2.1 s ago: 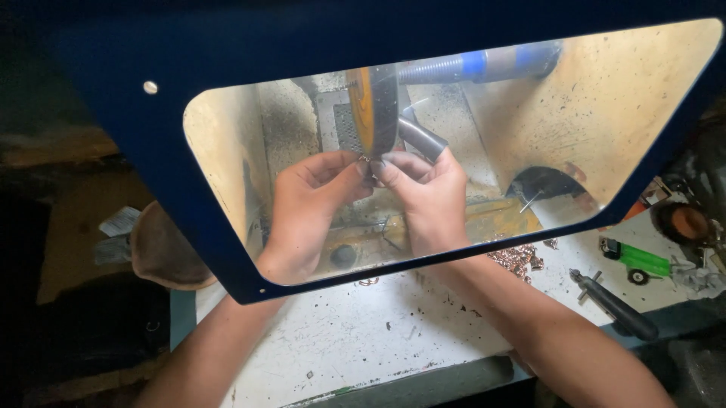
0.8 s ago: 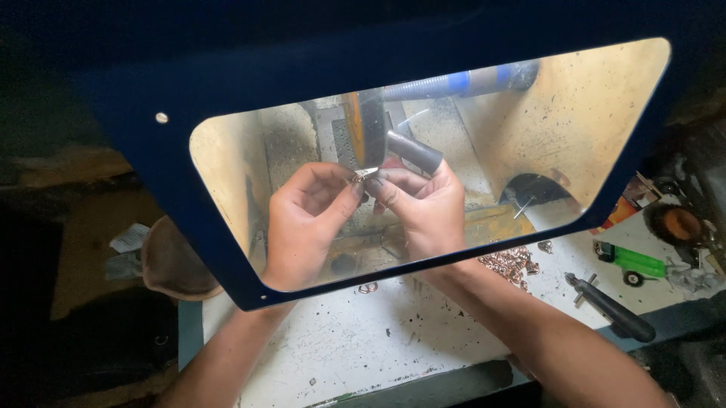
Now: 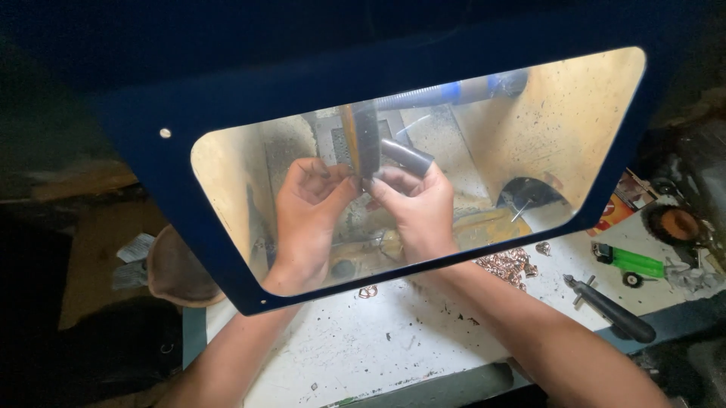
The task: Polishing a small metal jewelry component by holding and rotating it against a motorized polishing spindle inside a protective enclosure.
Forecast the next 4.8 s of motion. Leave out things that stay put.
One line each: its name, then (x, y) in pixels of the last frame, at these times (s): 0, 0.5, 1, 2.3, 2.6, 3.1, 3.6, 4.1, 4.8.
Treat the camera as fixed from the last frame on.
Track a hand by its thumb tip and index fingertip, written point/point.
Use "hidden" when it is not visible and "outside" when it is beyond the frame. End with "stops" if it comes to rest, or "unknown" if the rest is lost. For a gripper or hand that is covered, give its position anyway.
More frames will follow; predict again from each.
left hand: (357, 181)/(331, 173) (362, 178)/(336, 173) (355, 181)/(328, 178) (365, 179)/(331, 174) (363, 179)/(329, 174) (361, 187)/(327, 178) (366, 203)/(334, 175) (362, 198)/(338, 182) (361, 177)/(331, 176)
right hand: (360, 181)/(384, 147) (365, 178)/(392, 148) (359, 180)/(383, 152) (362, 175)/(388, 147) (362, 175)/(388, 147) (364, 185)/(388, 148) (373, 196)/(400, 146) (375, 192)/(412, 137) (362, 183)/(388, 142)

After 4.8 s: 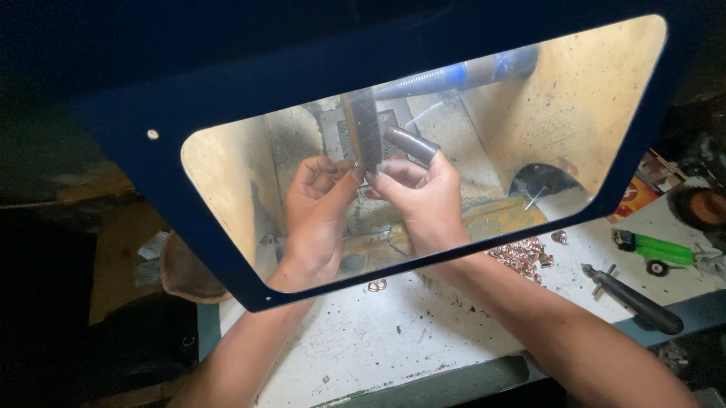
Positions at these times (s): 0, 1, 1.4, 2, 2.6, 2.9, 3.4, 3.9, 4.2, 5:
small rose-gold jewelry component: (363, 171) (377, 188) (372, 188) (370, 190) (364, 175) (358, 174) (355, 177) (362, 188) (362, 191) (369, 199)
left hand: (365, 169)/(334, 169) (376, 197)/(354, 186) (370, 192)/(350, 182) (367, 194)/(351, 186) (358, 178)/(349, 157) (353, 175)/(342, 154) (356, 192)/(343, 169) (359, 200)/(346, 177) (362, 202)/(348, 177) (372, 203)/(370, 188)
right hand: (365, 176)/(392, 132) (374, 198)/(364, 169) (373, 198)/(362, 193) (374, 202)/(367, 200) (369, 171)/(374, 187) (359, 168)/(368, 186) (357, 185)/(360, 205) (369, 198)/(354, 204) (369, 199)/(353, 205) (374, 192)/(368, 206)

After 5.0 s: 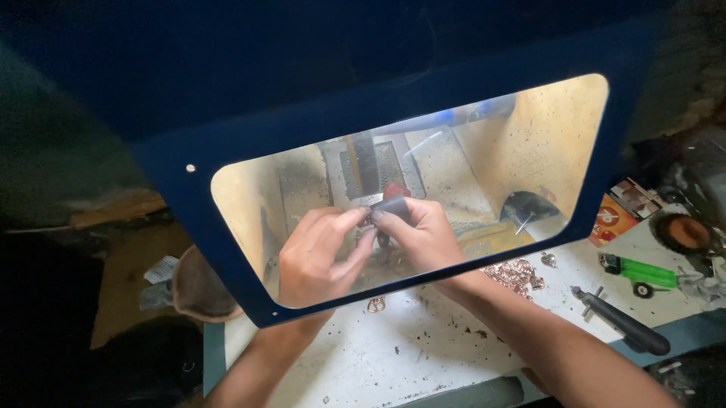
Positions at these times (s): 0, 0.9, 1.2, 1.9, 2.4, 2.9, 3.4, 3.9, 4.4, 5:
small rose-gold jewelry component: (368, 222) (367, 228) (367, 212) (358, 200) (352, 198) (361, 213) (367, 234) (371, 227) (373, 220) (364, 204)
left hand: (370, 226)/(368, 213) (362, 225)/(364, 216) (357, 210)/(357, 198) (354, 198)/(344, 185) (352, 197)/(341, 185) (356, 219)/(349, 202) (364, 239)/(366, 223) (364, 227)/(366, 222) (365, 224)/(368, 216) (358, 211)/(351, 196)
right hand: (372, 216)/(366, 229) (363, 236)/(359, 232) (366, 220)/(367, 230) (348, 200)/(361, 218) (347, 198)/(360, 216) (356, 222)/(362, 236) (366, 243)/(353, 239) (366, 230)/(398, 241) (376, 225)/(380, 247) (365, 202)/(378, 230)

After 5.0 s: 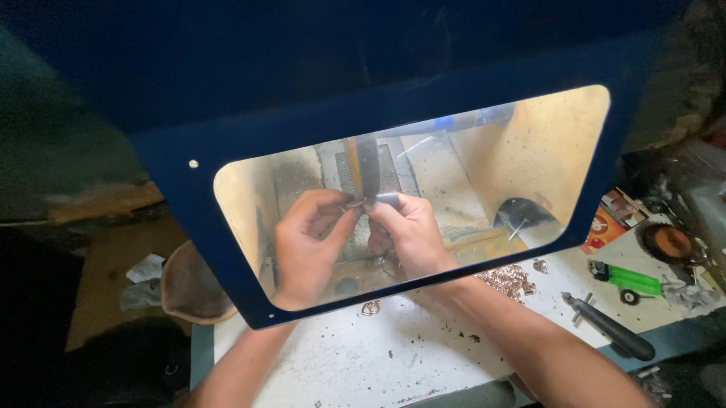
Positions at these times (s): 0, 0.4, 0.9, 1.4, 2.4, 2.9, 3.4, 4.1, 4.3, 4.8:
small rose-gold jewelry component: (363, 205) (357, 201) (356, 203) (362, 208) (357, 229) (361, 235) (362, 234) (360, 228) (362, 223) (364, 221)
left hand: (356, 212)/(350, 196) (351, 207)/(346, 192) (353, 209)/(345, 195) (359, 213)/(351, 200) (354, 236)/(359, 218) (355, 236)/(360, 223) (350, 233)/(355, 229) (348, 226)/(356, 231) (353, 221)/(351, 232) (358, 226)/(361, 220)
right hand: (364, 204)/(377, 232) (358, 199)/(376, 224) (354, 208)/(374, 237) (364, 207)/(379, 240) (359, 229)/(376, 256) (357, 233)/(371, 258) (367, 239)/(368, 260) (358, 242)/(353, 236) (364, 237)/(357, 235) (362, 232)/(360, 229)

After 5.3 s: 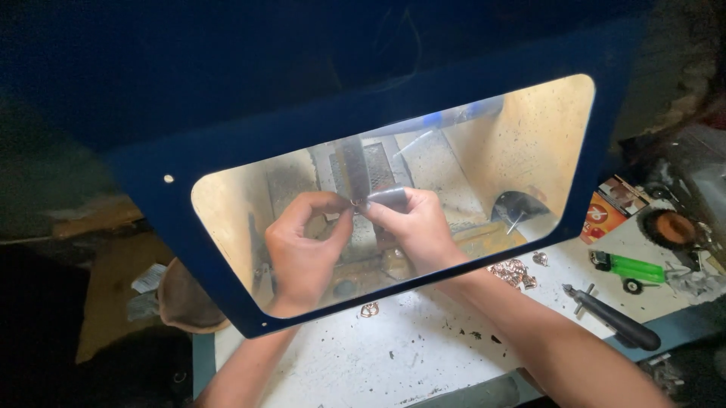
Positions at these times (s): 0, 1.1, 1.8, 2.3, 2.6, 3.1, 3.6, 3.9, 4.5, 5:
small rose-gold jewelry component: (372, 308) (372, 308) (355, 260) (343, 224) (333, 215) (327, 209) (324, 212) (323, 211) (321, 211) (341, 212)
dark green polishing compound lump: (345, 289) (345, 289) (345, 289) (345, 289) (345, 289) (350, 278) (353, 206) (351, 206) (371, 202) (361, 279)
left hand: (348, 211)/(348, 203) (346, 219)/(348, 212) (345, 222)/(350, 220) (342, 220)/(338, 209) (327, 214)/(325, 202) (326, 210)/(328, 203) (327, 216)/(323, 196) (330, 217)/(320, 194) (325, 219)/(317, 193) (342, 218)/(334, 202)
right hand: (358, 207)/(355, 205) (460, 305)/(468, 300) (354, 288)/(370, 270) (339, 226)/(351, 202) (349, 244)/(359, 218) (352, 292)/(357, 270) (342, 208)/(362, 172) (336, 206)/(360, 177) (360, 221)/(390, 169) (350, 250)/(362, 231)

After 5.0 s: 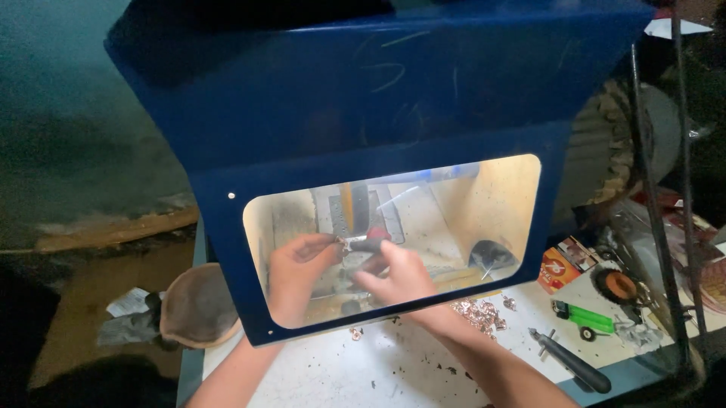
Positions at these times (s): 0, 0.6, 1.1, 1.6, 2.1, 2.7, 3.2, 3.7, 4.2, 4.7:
small rose-gold jewelry component: (341, 243) (357, 242) (350, 244) (350, 242) (352, 241) (347, 236) (354, 247) (351, 237) stops
left hand: (341, 248)/(334, 234) (358, 236)/(357, 230) (347, 232)/(348, 226) (349, 235)/(355, 230) (349, 231)/(356, 227) (347, 230)/(354, 225) (352, 253)/(347, 243) (348, 240)/(335, 226) (343, 236)/(325, 227) (348, 239)/(331, 222)
right hand: (346, 278)/(356, 263) (359, 242)/(374, 216) (347, 239)/(366, 215) (351, 239)/(362, 225) (350, 233)/(355, 218) (345, 233)/(356, 217) (360, 252)/(373, 216) (354, 235)/(364, 220) (346, 231)/(361, 216) (354, 231)/(372, 212)

